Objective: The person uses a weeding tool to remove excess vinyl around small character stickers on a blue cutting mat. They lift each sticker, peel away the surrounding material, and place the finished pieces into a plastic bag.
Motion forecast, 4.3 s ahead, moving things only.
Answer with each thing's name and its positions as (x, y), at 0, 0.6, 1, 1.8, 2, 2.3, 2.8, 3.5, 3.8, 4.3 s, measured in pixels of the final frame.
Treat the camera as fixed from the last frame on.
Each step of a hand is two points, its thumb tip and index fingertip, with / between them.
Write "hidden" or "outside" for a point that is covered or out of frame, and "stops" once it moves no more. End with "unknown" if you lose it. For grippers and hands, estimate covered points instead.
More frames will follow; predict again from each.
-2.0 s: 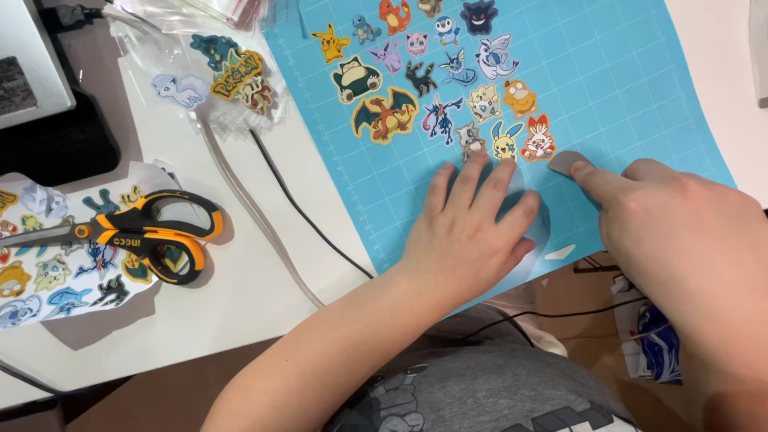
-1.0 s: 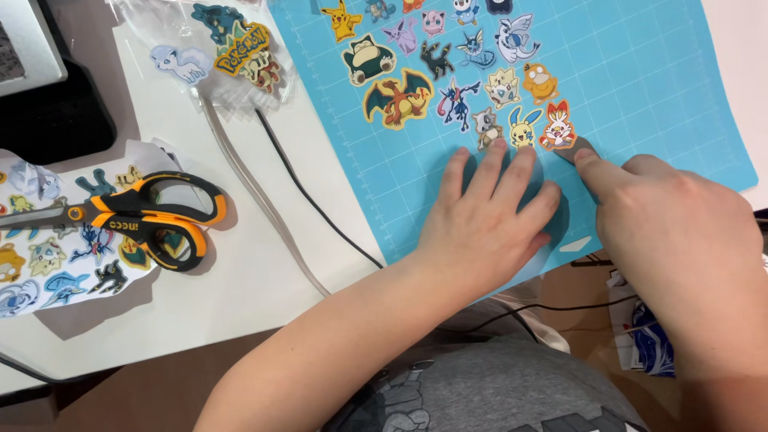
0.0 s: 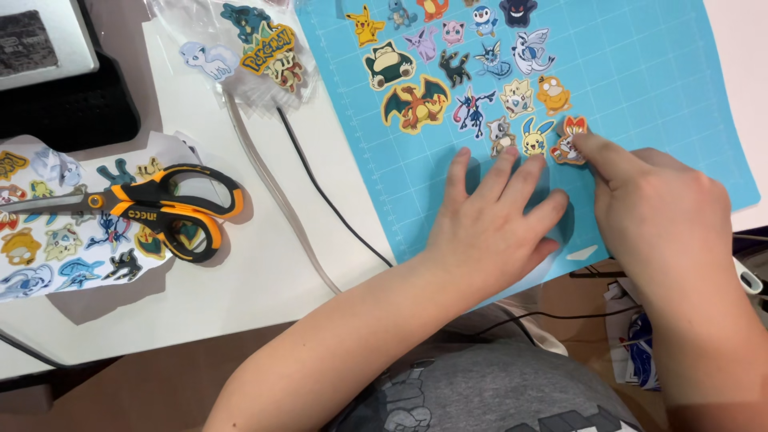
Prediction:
white-handled metal craft spatula: (584, 157) (575, 171) (562, 179) (565, 176) (564, 169) (563, 168) (558, 164) (557, 165) (700, 281) (702, 282)
white and red Scorbunny sticker: (571, 142) (562, 173) (396, 67) (238, 46) stops
yellow and blue Minun sticker: (535, 137) (535, 137) (535, 137) (535, 137) (535, 137) (535, 137) (535, 137) (539, 141) (538, 138) (555, 132)
left hand: (547, 244)/(552, 200) (566, 202)/(545, 211) (400, 79)/(377, 91) (520, 238)/(536, 181) (522, 242)/(526, 188) (521, 242)/(527, 188) (522, 242)/(525, 187) (520, 243)/(522, 193) (518, 244)/(520, 194) (534, 248)/(523, 192)
right hand: (611, 170)/(584, 136) (611, 190)/(575, 172) (599, 199)/(579, 176) (619, 218)/(572, 171) (615, 218)/(571, 167) (616, 225)/(568, 162) (608, 222)/(565, 159) (563, 180)/(567, 136) (579, 181)/(547, 137) (595, 167)/(566, 133)

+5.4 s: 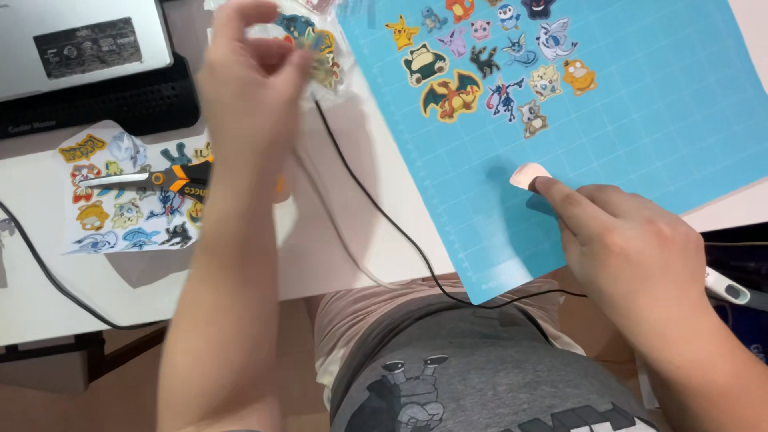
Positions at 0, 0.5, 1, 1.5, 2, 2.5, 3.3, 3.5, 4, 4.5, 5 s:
white-handled metal craft spatula: (530, 178) (556, 161) (551, 143) (548, 135) (545, 133) (542, 140) (527, 127) (537, 130) (523, 166) (535, 154) (525, 144)
yellow and blue Minun sticker: (314, 58) (286, 38) stops
gray and brown Cubone sticker: (533, 118) (533, 118) (533, 118) (533, 118) (533, 118) (533, 118) (514, 121) (526, 128) (506, 161) (278, 45) (279, 46)
left hand: (307, 54)/(278, 22) (505, 198)/(492, 149) (509, 242)/(503, 169) (521, 205)/(513, 130) (520, 206)/(514, 130) (521, 205)/(516, 121) (521, 208)/(513, 130) (540, 173)/(509, 115) (503, 174)/(492, 165) (286, 45)/(275, 56) (476, 153)/(469, 128)
right hand: (585, 202)/(548, 179) (619, 194)/(560, 157) (602, 150)/(552, 142) (594, 155)/(560, 137) (604, 153)/(553, 134) (603, 155)/(579, 134) (576, 149)/(526, 130) (578, 142)/(535, 130) (570, 171)/(522, 173) (606, 171)/(565, 161) (585, 168)/(526, 138)

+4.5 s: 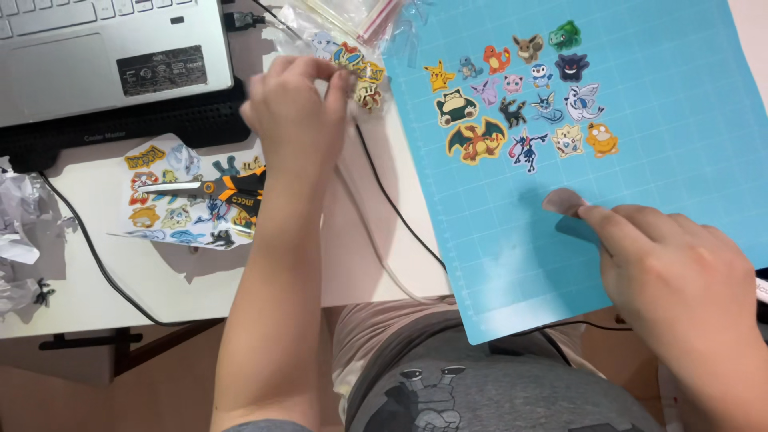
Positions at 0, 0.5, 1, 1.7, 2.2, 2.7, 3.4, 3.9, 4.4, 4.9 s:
white-handled metal craft spatula: (563, 202) (555, 190) (557, 169) (551, 169) (545, 173) (549, 162) (548, 161) (537, 179) (555, 169) (560, 166)
left hand: (346, 71)/(335, 79) (505, 191)/(501, 168) (497, 173)/(509, 170) (506, 182)/(514, 167) (510, 192)/(509, 151) (508, 191)/(504, 157) (510, 194)/(509, 154) (506, 176)/(505, 155) (504, 172)/(510, 140) (506, 175)/(511, 140)
right hand: (631, 230)/(591, 213) (611, 223)/(556, 184) (601, 180)/(577, 178) (576, 176)/(572, 176) (578, 208)/(558, 186) (579, 195)/(553, 165) (575, 176)/(564, 168) (561, 191)/(550, 176) (569, 185)/(572, 151) (567, 173)/(567, 152)

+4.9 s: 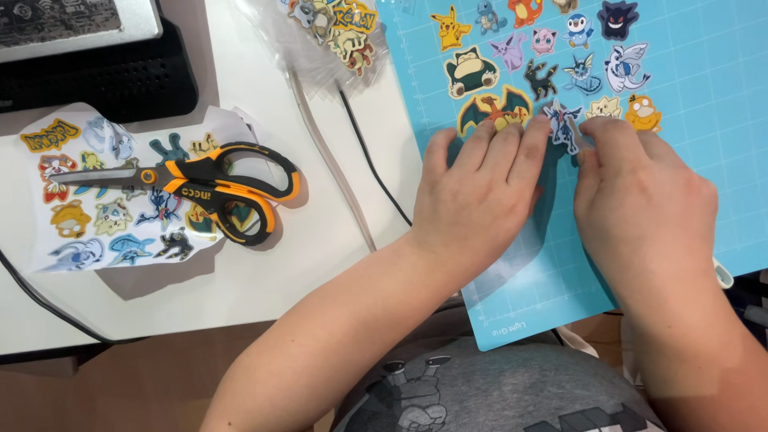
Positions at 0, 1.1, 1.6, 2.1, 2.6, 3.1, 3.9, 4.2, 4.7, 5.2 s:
white-handled metal craft spatula: (583, 144) (607, 195) (572, 183) (640, 170) (673, 135) (661, 121) (648, 135) (651, 133) (646, 140) (638, 133)
blue Greninja sticker: (563, 126) (558, 144) (384, 41) (313, 10) (322, 9) stops
left hand: (528, 159)/(541, 117) (551, 161)/(531, 126) (369, 23)/(364, 34) (333, 11)/outside (590, 195)/(610, 140) (586, 196)/(611, 124) (589, 197)/(609, 129) (590, 200)/(610, 128) (588, 198)/(615, 127) (587, 192)/(608, 129)
right hand: (592, 153)/(593, 126) (579, 171)/(567, 161) (645, 203)/(608, 181) (698, 202)/(657, 177) (735, 139)/(678, 136) (712, 143)/(675, 119) (712, 175)/(667, 137) (709, 176)/(664, 132) (657, 159)/(660, 155) (658, 164)/(654, 153)

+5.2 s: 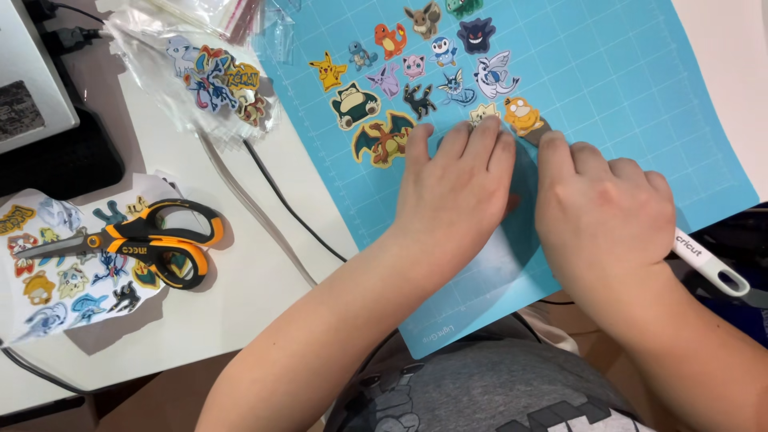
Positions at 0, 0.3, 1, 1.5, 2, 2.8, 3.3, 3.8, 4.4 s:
white-handled metal craft spatula: (539, 132) (547, 126) (566, 135) (516, 176) (523, 165) (534, 137) (526, 125) (520, 133) (506, 140)
orange Psyduck sticker: (522, 115) (523, 113) (538, 130) (480, 182) (229, 99) (221, 104) stops
left hand: (507, 194)/(501, 135) (507, 198)/(500, 150) (504, 138)/(497, 120) (471, 172)/(476, 148) (215, 97)/(213, 85) (480, 176)/(465, 163) (477, 172)/(472, 145) (477, 180)/(474, 137) (482, 184)/(473, 123)
right hand: (563, 158)/(557, 149) (566, 148)/(536, 117) (620, 149)/(549, 134) (558, 187)/(508, 181) (593, 190)/(543, 172) (565, 135)/(549, 143) (541, 125)/(551, 135) (575, 138)/(532, 135) (565, 150)/(520, 135)

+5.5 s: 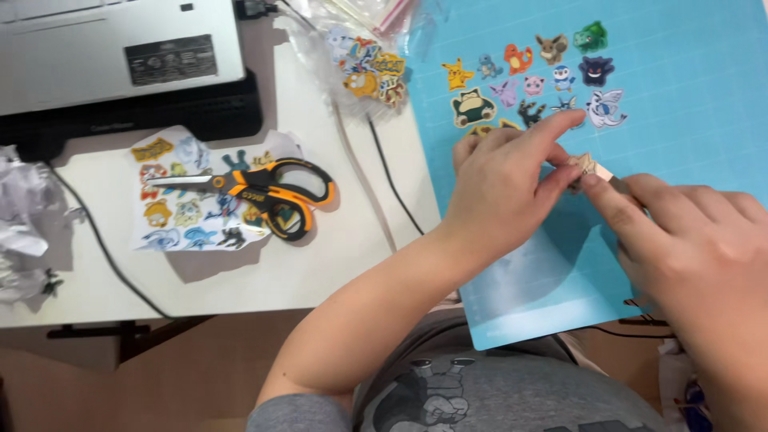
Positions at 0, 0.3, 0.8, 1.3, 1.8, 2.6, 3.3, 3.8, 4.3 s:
white-handled metal craft spatula: (601, 174) (588, 178) (566, 184) (596, 150) (650, 131) (639, 113) (634, 116) (628, 120) (618, 138)
cream Togepi sticker: (582, 169) (405, 77) (367, 74) (339, 73) stops
blue cutting mat: (606, 156) (606, 156) (606, 156) (606, 156) (590, 151) (584, 137) stops
left hand: (572, 169)/(582, 121) (414, 67)/(382, 25) (406, 86)/(403, 50) (482, 185)/(484, 155) (507, 189)/(516, 166) (595, 187)/(594, 179) stops
right hand: (645, 195)/(588, 182) (665, 205)/(603, 185) (646, 213)/(578, 193) (644, 157)/(600, 145) (712, 121)/(667, 127) (698, 72)/(651, 104) (681, 73)/(649, 101) (638, 97)/(636, 106) (650, 140)/(640, 137)

